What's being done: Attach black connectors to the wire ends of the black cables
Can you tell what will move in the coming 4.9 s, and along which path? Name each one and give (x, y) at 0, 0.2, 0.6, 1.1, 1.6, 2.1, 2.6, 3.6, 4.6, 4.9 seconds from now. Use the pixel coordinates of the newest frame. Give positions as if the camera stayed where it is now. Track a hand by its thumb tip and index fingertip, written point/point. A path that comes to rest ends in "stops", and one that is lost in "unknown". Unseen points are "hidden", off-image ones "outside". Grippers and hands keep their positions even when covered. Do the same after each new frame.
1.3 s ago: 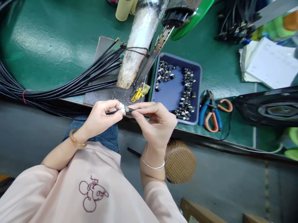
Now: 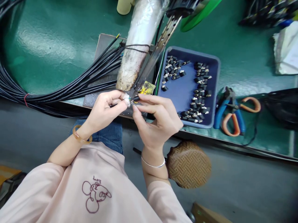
black cable with colored wire ends: (115, 105) (115, 104) (114, 111) (109, 117) (111, 121) (110, 119) (110, 118) (108, 120) (111, 112) (113, 109)
small black connector: (135, 100) (135, 99) (135, 107) (135, 117) (133, 121) (133, 116) (133, 114) (133, 114) (130, 107) (133, 102)
thin silver solder wire: (154, 81) (156, 80) (163, 81) (152, 88) (150, 92) (150, 91) (156, 90) (149, 89) (152, 86) (151, 81)
left hand: (129, 102)/(124, 108) (129, 103)/(122, 109) (128, 109)/(122, 116) (126, 117)/(126, 118) (126, 123)/(126, 125) (124, 120)/(124, 122) (124, 119)/(124, 120) (125, 120)/(122, 122) (125, 110)/(123, 112) (126, 106)/(125, 108)
right hand: (135, 107)/(134, 112) (135, 109)/(135, 115) (147, 108)/(146, 107) (132, 119)/(130, 114) (131, 120)/(125, 116) (135, 121)/(129, 116) (136, 120)/(130, 113) (132, 113)/(128, 114) (168, 115)/(172, 111) (133, 110)/(134, 113)

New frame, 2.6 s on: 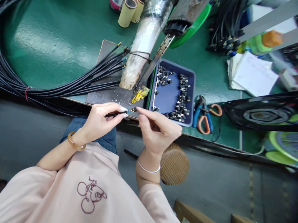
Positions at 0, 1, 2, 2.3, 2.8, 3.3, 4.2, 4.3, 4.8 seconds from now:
black cable with colored wire ends: (113, 114) (111, 115) (113, 108) (114, 106) (115, 104) (116, 108) (116, 107) (116, 105) (117, 101)
small black connector: (134, 110) (134, 111) (131, 105) (133, 101) (135, 98) (135, 103) (133, 105) (133, 102) (135, 98)
thin silver solder wire: (156, 89) (148, 89) (152, 86) (150, 82) (150, 80) (147, 84) (146, 84) (151, 84) (149, 80)
left hand: (126, 115)/(125, 116) (127, 115)/(124, 118) (126, 106)/(124, 109) (127, 104)/(125, 106) (127, 101)/(127, 103) (130, 107)/(126, 111) (129, 107)/(123, 113) (129, 105)/(123, 111) (132, 100)/(126, 106)
right hand: (137, 115)/(132, 109) (133, 109)/(129, 111) (164, 111)/(168, 107) (133, 108)/(134, 110) (133, 105)/(134, 108) (135, 110)/(136, 111) (134, 107)/(136, 109) (133, 106)/(134, 109) (133, 103)/(133, 106)

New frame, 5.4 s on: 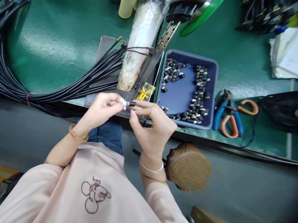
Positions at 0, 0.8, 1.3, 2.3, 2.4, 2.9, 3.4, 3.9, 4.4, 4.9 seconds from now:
black cable with colored wire ends: (115, 104) (116, 103) (116, 114) (109, 118) (109, 118) (113, 108) (116, 99) (117, 104) (115, 117) (110, 118)
small black connector: (132, 104) (133, 103) (137, 111) (128, 117) (130, 115) (132, 105) (135, 99) (134, 105) (135, 117) (132, 118)
thin silver solder wire: (156, 81) (154, 79) (158, 86) (147, 88) (148, 88) (156, 82) (151, 80) (151, 80) (153, 86) (149, 88)
left hand: (130, 106)/(123, 111) (126, 103)/(119, 112) (139, 120)/(127, 120) (127, 122)/(122, 122) (127, 120)/(122, 121) (130, 109)/(122, 113) (136, 104)/(124, 107) (134, 109)/(121, 112) (129, 118)/(122, 123) (131, 120)/(123, 123)
right hand: (132, 111)/(131, 117) (131, 109)/(130, 114) (168, 119)/(159, 118) (125, 119)/(125, 119) (139, 121)/(137, 116) (133, 112)/(132, 116) (133, 105)/(131, 109) (139, 109)/(139, 111) (135, 110)/(135, 123) (130, 117)/(128, 114)

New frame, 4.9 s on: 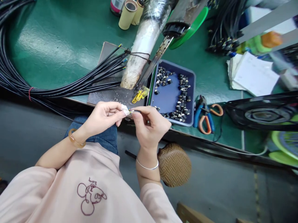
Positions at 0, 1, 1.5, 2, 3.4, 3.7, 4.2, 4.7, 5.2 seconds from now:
black cable with colored wire ends: (114, 113) (113, 113) (114, 106) (118, 101) stops
small black connector: (134, 113) (132, 111) (133, 103) (136, 98) stops
thin silver solder wire: (149, 87) (147, 87) (153, 82) (154, 81) (155, 81) (153, 80) (154, 79) (151, 81) (151, 81)
left hand: (134, 114)/(126, 118) (128, 112)/(126, 114) (135, 106)/(125, 108) (135, 101)/(128, 103) (128, 103)/(125, 107) (127, 101)/(126, 106) (127, 101)/(127, 106) (127, 104)/(126, 109) (127, 103)/(127, 106)
right hand: (132, 112)/(130, 110) (129, 110)/(129, 115) (155, 109)/(159, 104) (136, 104)/(135, 107) (136, 107)/(137, 108) (135, 104)/(135, 106) (135, 104)/(136, 107) (135, 105)/(136, 108) (134, 105)/(133, 108)

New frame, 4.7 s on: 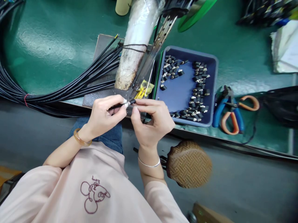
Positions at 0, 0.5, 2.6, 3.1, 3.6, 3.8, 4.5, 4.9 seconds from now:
black cable with colored wire ends: (115, 107) (114, 106) (80, 85) hidden hidden hidden hidden hidden
thin silver solder wire: (149, 79) (149, 79) hidden (167, 77) (170, 51) (171, 53) (150, 76) (154, 78)
black cable with colored wire ends: hidden hidden hidden hidden (91, 81) (84, 76) (106, 111) (109, 113)
left hand: (123, 106)/(123, 112) (123, 105)/(124, 109) (81, 90)/(84, 87) (82, 84)/(83, 86) (88, 84)/(89, 83) (80, 77)/(81, 80) (124, 113)/(119, 111) (128, 115)/(121, 112)

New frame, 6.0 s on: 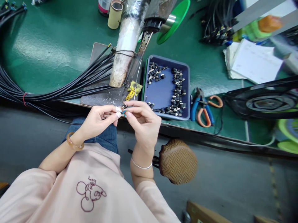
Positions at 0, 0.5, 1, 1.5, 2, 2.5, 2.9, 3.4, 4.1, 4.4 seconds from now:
thin silver solder wire: (137, 79) (135, 80) (133, 81) (135, 82) (141, 80) (143, 78) (144, 77) (140, 80) (143, 77) (143, 78)
black cable with colored wire ends: (110, 113) (110, 116) (107, 112) (106, 109) (109, 106) (110, 102) (110, 103) (108, 106) (110, 103) (110, 104)
small black connector: (126, 107) (122, 109) (125, 105) (126, 106) (125, 101) (127, 97) stops
left hand: (127, 116)/(121, 119) (129, 118)/(119, 125) (122, 113)/(118, 116) (119, 111)/(116, 113) (120, 105)/(118, 108) (122, 101)/(119, 104) (121, 102)/(118, 105) (121, 105)/(118, 108) (121, 100)/(120, 103) (120, 101)/(118, 105)
right hand: (125, 112)/(122, 113) (124, 115)/(125, 118) (125, 114)/(122, 113) (130, 111)/(129, 112) (125, 107)/(125, 111) (126, 103)/(125, 107) (125, 105)/(124, 109) (126, 105)/(127, 108) (124, 102)/(125, 106) (124, 104)/(125, 109)

